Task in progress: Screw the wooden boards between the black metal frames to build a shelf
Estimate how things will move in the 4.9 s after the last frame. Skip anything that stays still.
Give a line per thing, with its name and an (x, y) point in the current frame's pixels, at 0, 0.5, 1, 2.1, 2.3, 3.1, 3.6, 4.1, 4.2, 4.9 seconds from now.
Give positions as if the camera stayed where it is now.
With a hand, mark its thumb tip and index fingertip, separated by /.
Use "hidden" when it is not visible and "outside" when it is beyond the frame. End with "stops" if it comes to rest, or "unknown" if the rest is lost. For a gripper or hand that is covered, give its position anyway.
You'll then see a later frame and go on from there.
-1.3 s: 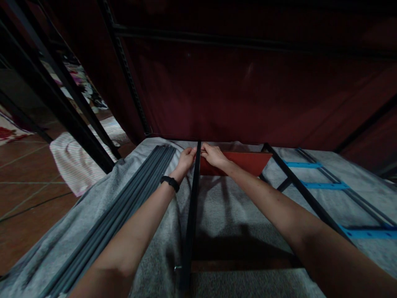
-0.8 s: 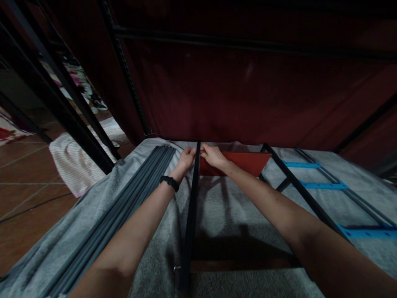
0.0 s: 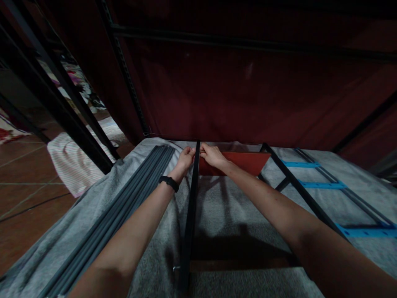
wooden shelf with black metal frames: (234, 213) (234, 213) (234, 213) (234, 213) (234, 213) (234, 213) (234, 213) (233, 205) (233, 205) (269, 191)
left hand: (196, 149)/(194, 154) (196, 150)/(194, 155) (195, 151)/(193, 155) (195, 153)/(196, 156) (190, 164)/(191, 163) (181, 267)/(175, 277) (176, 209)/(175, 208) (201, 148)/(201, 153) (203, 148)/(202, 152) (209, 79)/(205, 92)
right hand: (201, 154)/(199, 152) (201, 154)/(199, 152) (201, 154)/(199, 152) (201, 155)/(198, 151) (207, 158)/(203, 148) (236, 275)/(228, 268) (287, 197)/(275, 183) (269, 153)/(268, 152) (267, 153)/(267, 152) (360, 108)/(369, 109)

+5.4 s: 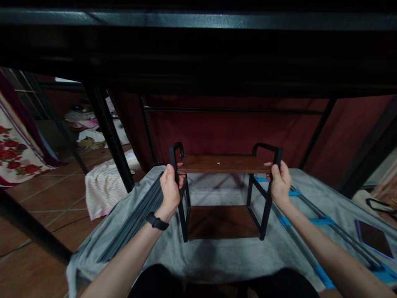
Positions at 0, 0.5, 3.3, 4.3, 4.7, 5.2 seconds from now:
wooden shelf with black metal frames: (222, 192) (225, 198) (225, 196) (226, 197) (227, 195) (229, 196)
left hand: (171, 165)/(183, 165) (169, 188)/(180, 180) (185, 161)/(186, 159) (165, 190)/(168, 181) (164, 191)/(163, 180) (173, 201)/(171, 187)

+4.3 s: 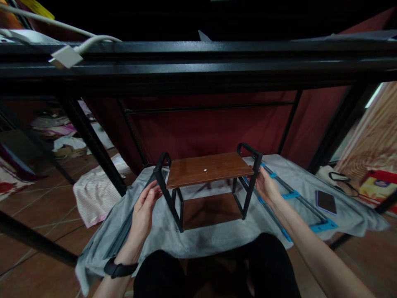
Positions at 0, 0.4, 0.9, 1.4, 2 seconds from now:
left hand: (154, 190)/(156, 182) (154, 191)/(152, 182) (163, 198)/(160, 187) (162, 194)/(156, 184) (165, 192)/(159, 183)

